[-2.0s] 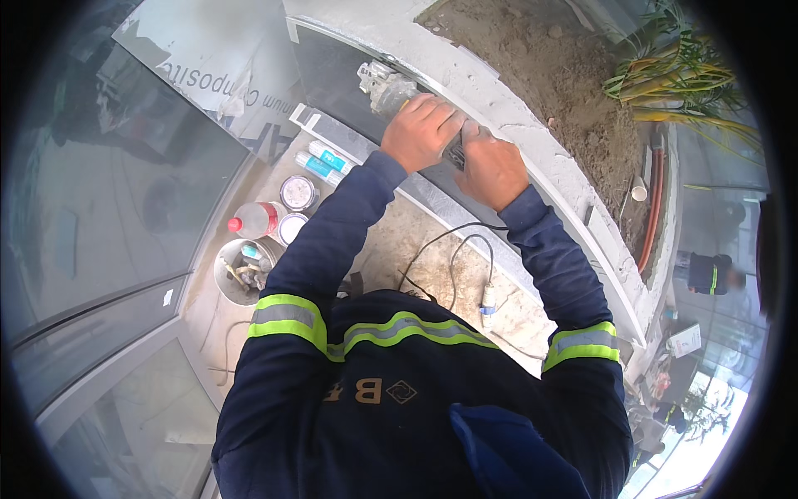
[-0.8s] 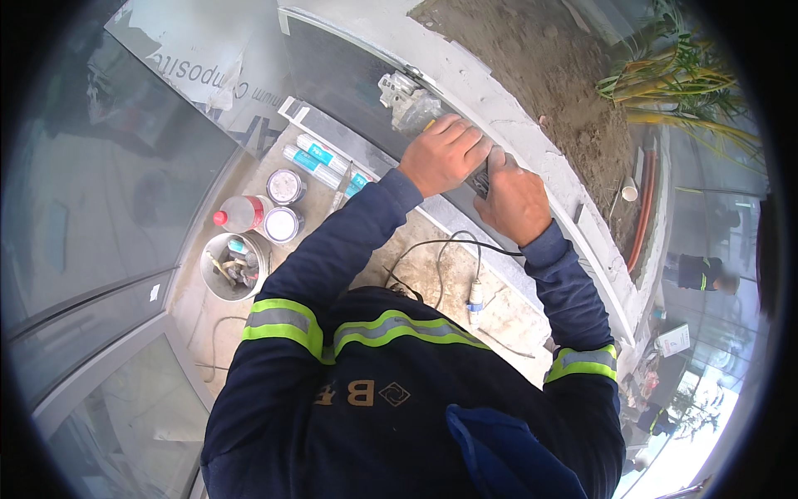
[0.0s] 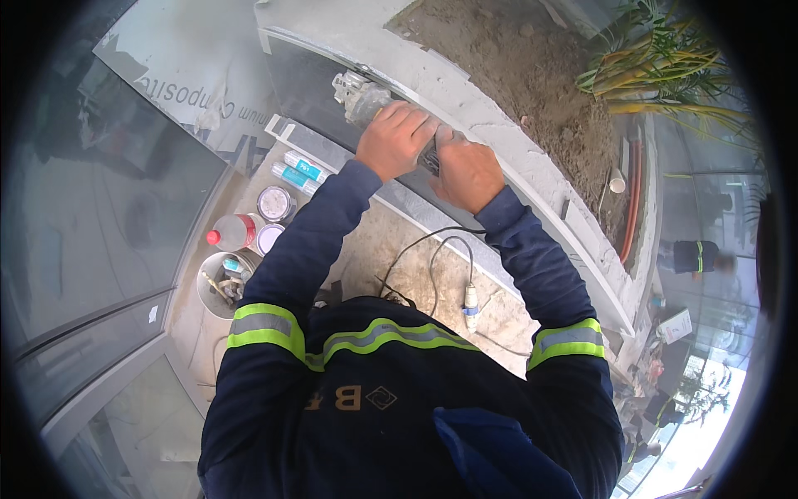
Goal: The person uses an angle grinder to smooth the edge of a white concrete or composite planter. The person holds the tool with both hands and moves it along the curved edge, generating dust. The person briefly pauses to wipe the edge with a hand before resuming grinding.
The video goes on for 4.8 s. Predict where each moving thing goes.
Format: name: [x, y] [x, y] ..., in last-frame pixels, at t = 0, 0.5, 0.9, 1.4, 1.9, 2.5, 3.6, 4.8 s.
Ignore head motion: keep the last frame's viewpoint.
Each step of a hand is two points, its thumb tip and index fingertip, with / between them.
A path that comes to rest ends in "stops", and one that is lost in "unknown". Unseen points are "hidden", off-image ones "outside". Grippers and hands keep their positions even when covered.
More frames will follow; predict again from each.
dusty grey corded angle grinder: [382, 114] [409, 131] [380, 107] [413, 139] [381, 115] [408, 139] [410, 136] [405, 128]
left hand: [422, 136]/[433, 122] [455, 161]/[463, 147] [409, 132]/[423, 115] [451, 166]/[454, 150] [414, 138]/[425, 121] [452, 164]/[464, 153] [455, 160]/[465, 150] [448, 154]/[456, 142]
right hand: [441, 172]/[447, 146] [468, 200]/[477, 172] [430, 162]/[434, 137] [453, 200]/[459, 171] [437, 169]/[437, 142] [474, 197]/[479, 175] [471, 198]/[479, 174] [462, 195]/[471, 161]

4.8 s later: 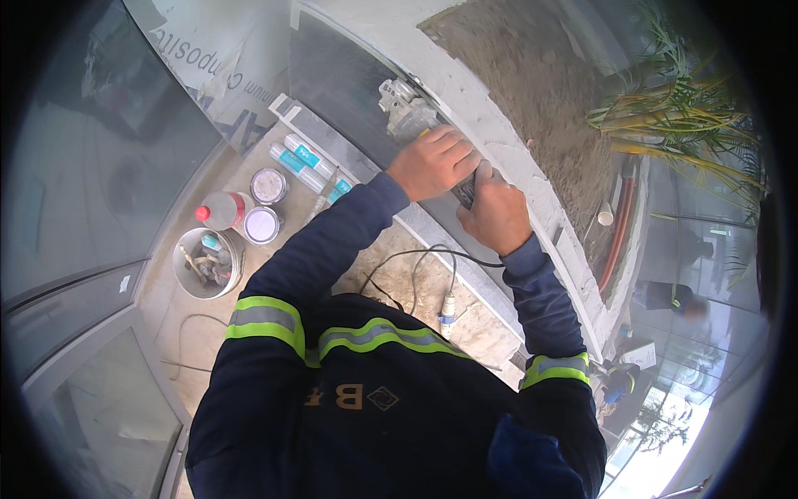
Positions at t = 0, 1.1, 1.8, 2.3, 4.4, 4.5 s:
dusty grey corded angle grinder: [424, 131] [423, 127] [438, 144] [415, 119] [436, 146] [439, 150]
left hand: [462, 165]/[473, 155] [463, 159]/[470, 149] [477, 182]/[484, 171] [453, 151]/[462, 140] [472, 181]/[482, 169] [476, 187]/[486, 175]
right hand: [468, 207]/[482, 176] [466, 196]/[479, 170] [479, 217]/[495, 189] [455, 189]/[470, 157] [475, 219]/[493, 185] [478, 224]/[497, 190]

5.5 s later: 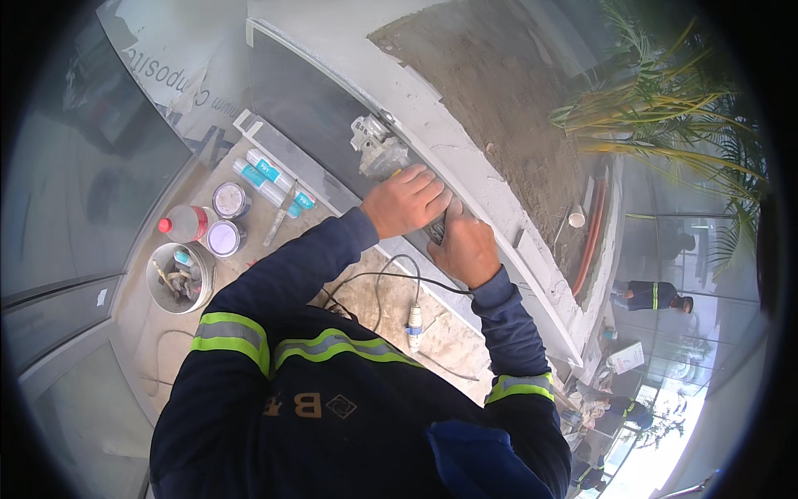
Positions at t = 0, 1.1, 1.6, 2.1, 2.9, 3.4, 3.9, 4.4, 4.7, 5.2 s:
dusty grey corded angle grinder: [395, 167] [372, 139] [381, 153] [383, 153] [379, 161] [372, 148] [384, 168] [368, 146] [385, 168] [372, 150]
left hand: [432, 204]/[442, 192] [408, 172]/[420, 160] [420, 187]/[430, 175] [423, 189]/[432, 176] [415, 189]/[427, 177] [401, 174]/[418, 163] [419, 193]/[434, 184] [396, 170]/[414, 160] [418, 192]/[434, 184] [403, 175]/[419, 166]
right hand: [436, 240]/[451, 211] [417, 209]/[431, 177] [428, 224]/[441, 194] [429, 226]/[443, 199] [424, 228]/[437, 200] [421, 209]/[427, 186] [435, 232]/[444, 206] [418, 205]/[422, 180] [431, 232]/[442, 203] [421, 210]/[426, 185]

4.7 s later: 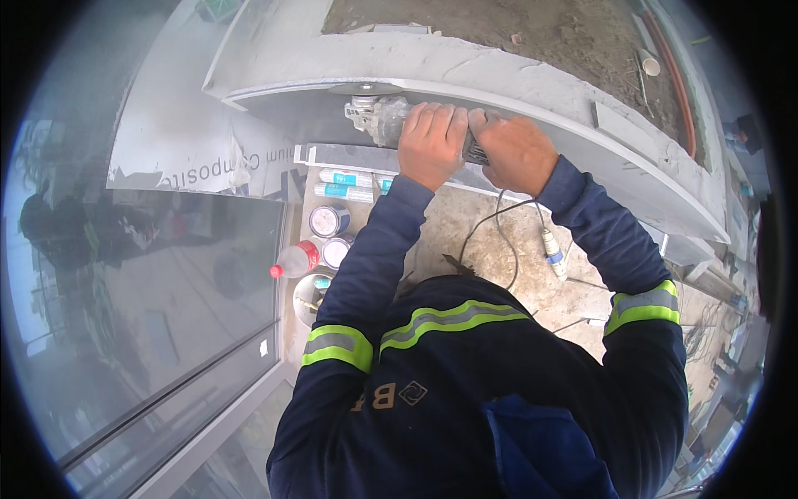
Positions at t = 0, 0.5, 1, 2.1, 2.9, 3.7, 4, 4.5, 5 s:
dusty grey corded angle grinder: [408, 126] [390, 118] [418, 128] [401, 122] [409, 122] [418, 124] [399, 118] [429, 129] [408, 122]
left hand: [455, 128]/[461, 112] [435, 120]/[439, 103] [464, 132]/[470, 116] [447, 123]/[452, 107] [455, 127]/[459, 110] [464, 126]/[469, 111] [443, 120]/[447, 103] [478, 133]/[482, 118] [457, 126]/[461, 109]
right hand: [493, 158]/[482, 125] [472, 141]/[460, 116] [502, 162]/[494, 130] [487, 145]/[475, 120] [493, 148]/[485, 124] [504, 151]/[494, 128] [481, 141]/[470, 118] [516, 158]/[508, 133] [495, 150]/[485, 126]

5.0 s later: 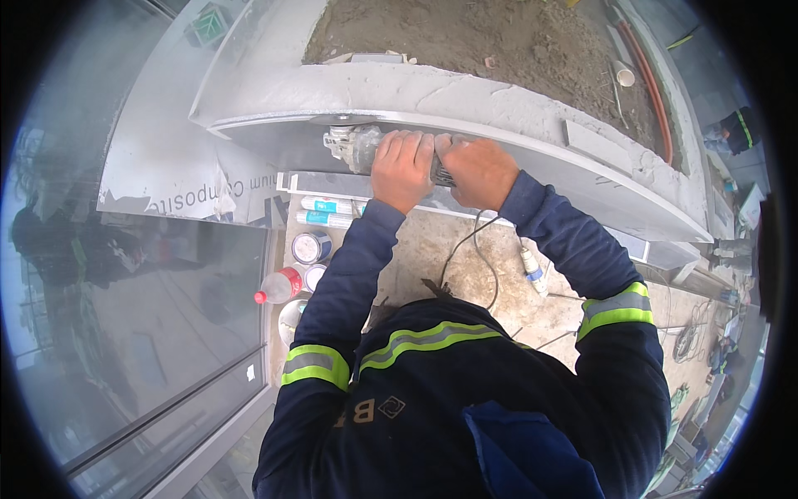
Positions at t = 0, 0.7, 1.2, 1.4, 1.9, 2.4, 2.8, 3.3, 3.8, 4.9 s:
dusty grey corded angle grinder: [380, 152] [376, 148] [408, 161] [390, 154] [412, 159] [384, 149] [421, 159] [387, 149] [414, 157] [390, 149]
left hand: [427, 154]/[430, 138] [418, 148]/[423, 134] [454, 162]/[459, 147] [435, 154]/[439, 140] [459, 161]/[462, 147] [427, 152]/[432, 134] [468, 162]/[470, 146] [433, 150]/[435, 135] [462, 160]/[464, 145] [439, 152]/[441, 136]
right hand: [465, 176]/[455, 152] [457, 173]/[446, 151] [491, 192]/[482, 160] [474, 177]/[463, 153] [497, 187]/[489, 163] [466, 173]/[457, 150] [500, 194]/[494, 157] [469, 173]/[459, 148] [499, 188]/[491, 160] [474, 175]/[463, 150]

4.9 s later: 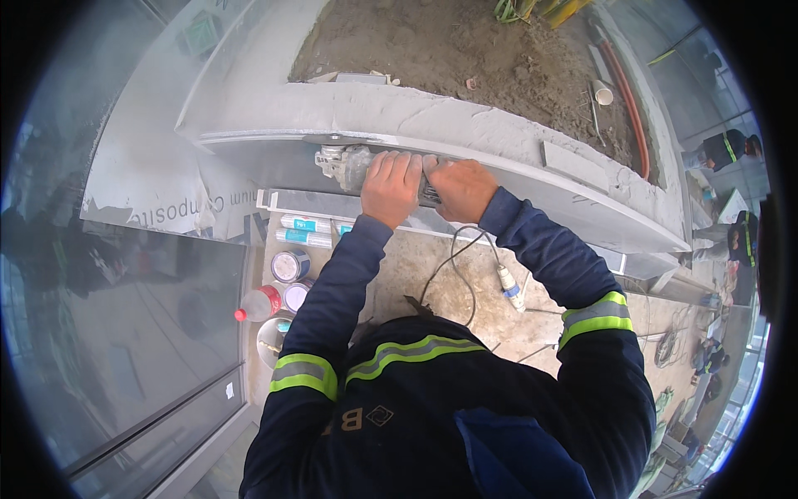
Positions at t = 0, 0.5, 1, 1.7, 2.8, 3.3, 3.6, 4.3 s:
dusty grey corded angle grinder: [369, 171] [403, 183] [377, 175] [381, 175] [409, 184] [388, 175] [397, 180] [386, 174]
left hand: [417, 174]/[419, 159] [447, 187]/[452, 171] [423, 175]/[425, 160] [426, 175]/[428, 162] [451, 186]/[457, 171] [429, 177]/[433, 162] [440, 181]/[445, 167] [428, 176]/[433, 162]
right hand: [450, 196]/[440, 172] [483, 216]/[476, 187] [457, 201]/[447, 174] [459, 199]/[450, 174] [486, 216]/[478, 187] [463, 203]/[454, 178] [475, 210]/[467, 183] [463, 201]/[455, 179]

